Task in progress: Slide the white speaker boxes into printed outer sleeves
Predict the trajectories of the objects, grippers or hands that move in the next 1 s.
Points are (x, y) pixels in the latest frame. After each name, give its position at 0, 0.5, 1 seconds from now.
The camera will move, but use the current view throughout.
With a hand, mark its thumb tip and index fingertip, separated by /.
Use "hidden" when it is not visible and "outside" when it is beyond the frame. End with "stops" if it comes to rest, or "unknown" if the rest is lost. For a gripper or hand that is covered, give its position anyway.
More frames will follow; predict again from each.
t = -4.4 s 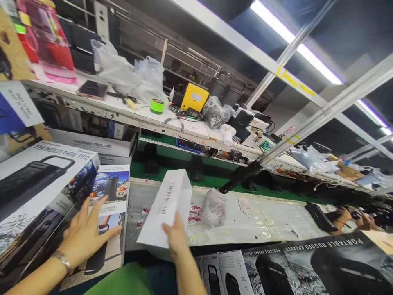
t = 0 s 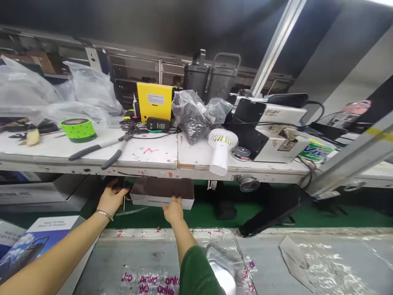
white box tray: (162, 193) (162, 203) (165, 200)
right hand: (165, 205)/(172, 194) (170, 215)/(170, 216) (168, 212)/(170, 214)

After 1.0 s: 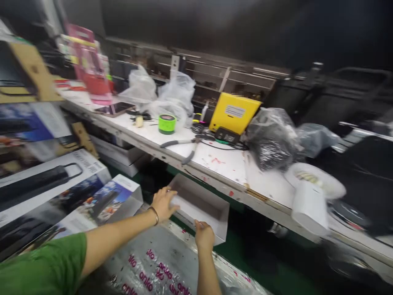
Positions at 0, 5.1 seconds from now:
white box tray: (200, 208) (156, 184)
printed speaker box sleeve: (46, 193) outside
left hand: (174, 205)/(174, 192) (68, 255)/(106, 249)
right hand: (197, 220)/(197, 223) outside

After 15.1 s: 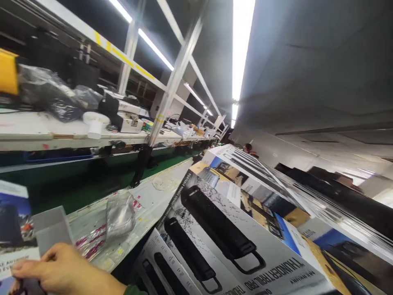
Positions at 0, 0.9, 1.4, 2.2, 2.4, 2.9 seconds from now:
white box tray: hidden (53, 268) outside outside stops
clear plastic insert: hidden (92, 226) (92, 226) (123, 205) (124, 206) (99, 214)

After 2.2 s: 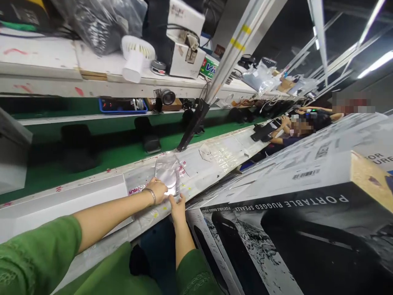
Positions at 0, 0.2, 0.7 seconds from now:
clear plastic insert: (167, 175) (168, 175) (126, 212)
left hand: (168, 197)/(165, 196) (167, 192)/(163, 195) (120, 184)/(118, 195)
right hand: (170, 195)/(180, 194) (172, 194)/(180, 194) (158, 207)/(164, 180)

